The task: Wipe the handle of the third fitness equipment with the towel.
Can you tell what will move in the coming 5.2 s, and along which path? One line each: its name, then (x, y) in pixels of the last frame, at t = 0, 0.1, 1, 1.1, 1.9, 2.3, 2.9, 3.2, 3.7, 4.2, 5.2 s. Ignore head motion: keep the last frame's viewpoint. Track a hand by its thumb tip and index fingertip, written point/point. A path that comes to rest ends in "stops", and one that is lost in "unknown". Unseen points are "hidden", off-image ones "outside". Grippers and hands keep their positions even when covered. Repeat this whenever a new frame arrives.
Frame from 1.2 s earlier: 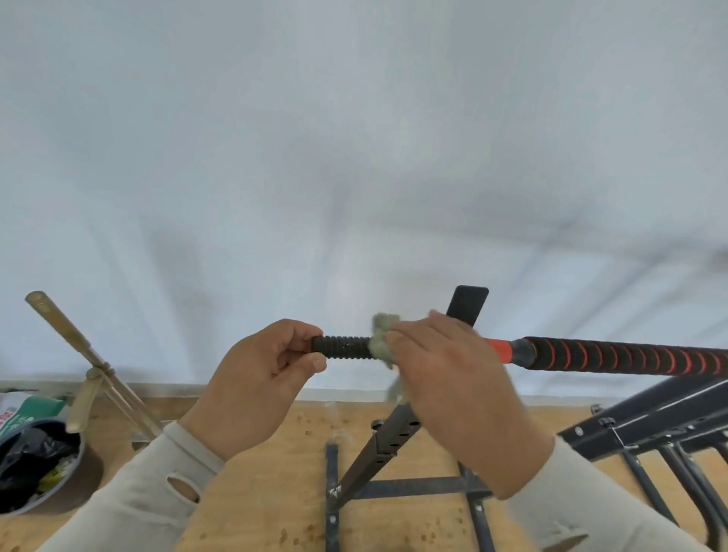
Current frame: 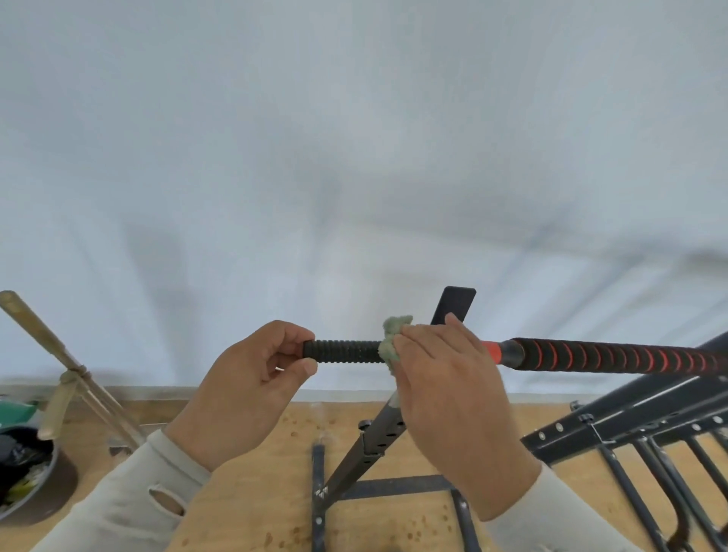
green towel: (392, 341) (385, 339) (343, 357) (400, 345) (354, 353) (399, 355) (407, 345) (323, 345) (350, 351) (355, 342) (408, 361)
right hand: (409, 371)/(403, 350) (399, 369)/(395, 349) (368, 371)/(350, 359) (418, 364)/(409, 352) (362, 347)/(357, 363) (404, 369)/(412, 371) (429, 376)/(419, 362) (337, 365)/(326, 346) (359, 317)/(373, 346) (362, 322)/(378, 346) (430, 385)/(417, 370)

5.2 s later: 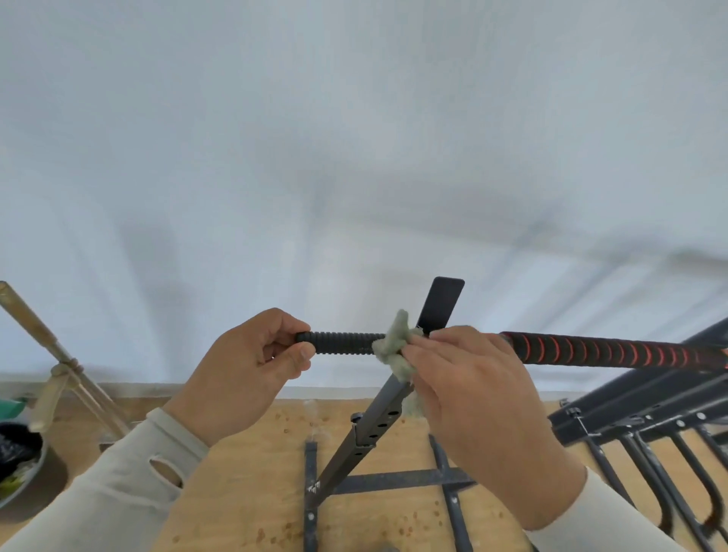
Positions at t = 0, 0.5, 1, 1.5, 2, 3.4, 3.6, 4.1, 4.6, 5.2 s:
green towel: (397, 348) (359, 347) (347, 339) (329, 333) (324, 329) (510, 549) outside outside outside (381, 334)
left hand: (307, 345)/(308, 337) (308, 349)/(308, 339) (306, 348)/(308, 338) (306, 352)/(309, 341) (306, 350)/(311, 342) (461, 460)/(466, 435) (502, 507)/(557, 495) (547, 456)/(542, 442) (425, 450)/(419, 469) (326, 316)/(336, 271)
right hand: (418, 371)/(406, 357) (380, 368)/(364, 356) (368, 372)/(353, 342) (341, 384)/(326, 360) (332, 381)/(316, 355) (584, 539)/(496, 525) outside/(552, 543) (628, 498)/(600, 524) (550, 462)/(520, 472) (434, 299)/(420, 284)

